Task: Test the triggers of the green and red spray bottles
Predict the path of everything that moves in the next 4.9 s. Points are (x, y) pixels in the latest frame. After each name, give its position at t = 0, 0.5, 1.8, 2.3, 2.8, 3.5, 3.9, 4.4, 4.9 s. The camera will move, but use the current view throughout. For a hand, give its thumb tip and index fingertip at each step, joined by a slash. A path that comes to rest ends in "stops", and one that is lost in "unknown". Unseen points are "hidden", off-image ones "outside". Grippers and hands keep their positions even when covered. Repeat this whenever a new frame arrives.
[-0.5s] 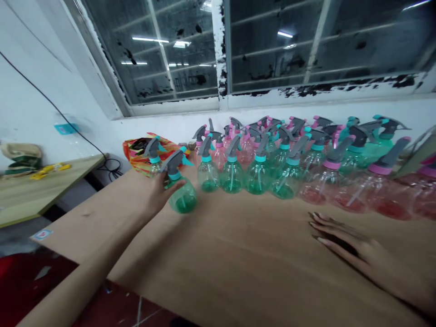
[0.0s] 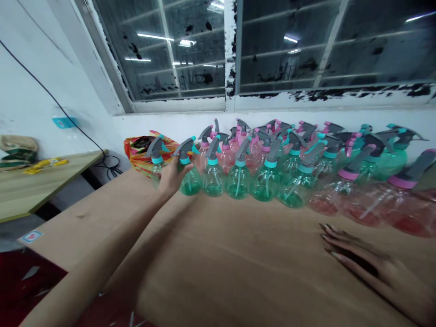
green spray bottle with grey and teal trigger: (213, 174) (213, 174) (310, 248) (331, 248) (301, 226) stops
left hand: (191, 165)/(185, 158) (174, 165)/(164, 150) (343, 261)/(318, 223) (396, 272)/(366, 194) (323, 205)/(331, 194) (324, 207)/(329, 205) (323, 209)/(334, 201) (323, 210)/(335, 202) (331, 203)/(332, 203)

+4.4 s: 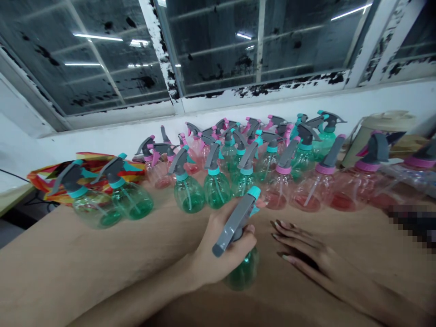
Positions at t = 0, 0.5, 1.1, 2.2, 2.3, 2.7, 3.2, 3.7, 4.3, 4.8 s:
left hand: (250, 229)/(258, 219) (254, 221)/(258, 219) (251, 226)/(260, 206) (256, 226)/(262, 207) unknown

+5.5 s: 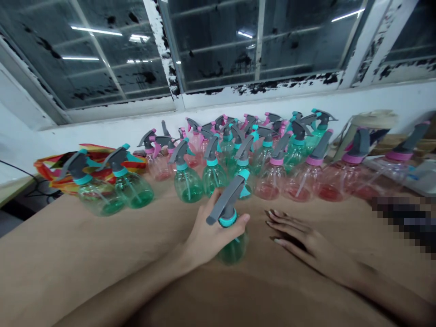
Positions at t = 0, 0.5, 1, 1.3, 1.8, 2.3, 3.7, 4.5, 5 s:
green spray bottle with grey and teal trigger: (231, 231) (165, 224) (157, 193) (160, 186) (158, 183) stops
green spray bottle with grey and teal trigger: (187, 178) (187, 178) (187, 178) (187, 178) (187, 178) (188, 184) (230, 235) (225, 226) (226, 226)
left hand: (247, 216)/(240, 197) (165, 211)/(162, 209) (161, 184)/(152, 181) (163, 178)/(155, 171) (161, 193)/(151, 181) (192, 174)/(181, 170) (238, 214)/(249, 191) (240, 198)/(243, 196) (237, 206)/(238, 206)

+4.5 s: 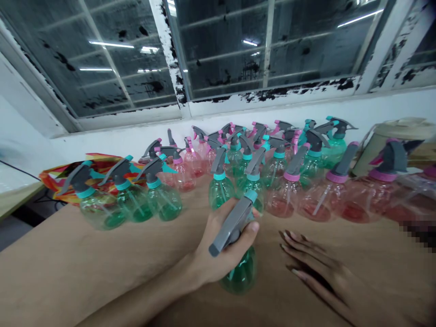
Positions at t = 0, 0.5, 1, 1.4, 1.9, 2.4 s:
left hand: (255, 224)/(258, 221) (251, 233)/(253, 234) (256, 227)/(260, 209) (261, 228)/(256, 224) (257, 229)/(261, 207) (258, 229)/(257, 216)

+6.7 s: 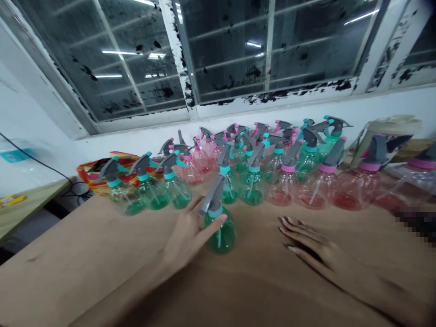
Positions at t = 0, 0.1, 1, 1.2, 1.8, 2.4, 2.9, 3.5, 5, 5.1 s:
green spray bottle with grey and teal trigger: (219, 224) (211, 219) (199, 184) (201, 180) stops
green spray bottle with grey and teal trigger: (228, 180) (228, 180) (228, 180) (228, 180) (228, 178) (227, 200) (231, 242) (237, 242) (238, 239) (238, 239)
left hand: (222, 216)/(220, 207) (212, 210)/(209, 203) (199, 180)/(190, 166) (187, 190)/(169, 173) (232, 170)/(214, 153) (230, 184)/(209, 162) (248, 241)/(234, 191) (250, 218)/(261, 201) (256, 217)/(261, 197) (255, 216)/(263, 199)

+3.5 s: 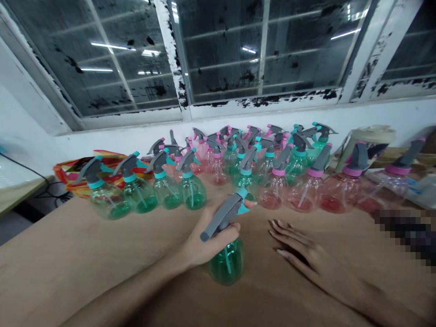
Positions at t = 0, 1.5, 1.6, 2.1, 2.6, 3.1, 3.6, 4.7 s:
left hand: (240, 224)/(251, 206) (246, 222)/(252, 202) (245, 221)/(253, 204) (241, 215)/(243, 223) (246, 226)/(251, 207) (246, 227)/(250, 207) (243, 217)/(243, 222) (243, 220)/(249, 202)
right hand: (283, 255)/(270, 232) (287, 258)/(274, 230) (288, 258)/(275, 231) (289, 256)/(281, 224) (290, 258)/(283, 224) (291, 255)/(287, 221) (292, 254)/(286, 222) (289, 261)/(282, 228)

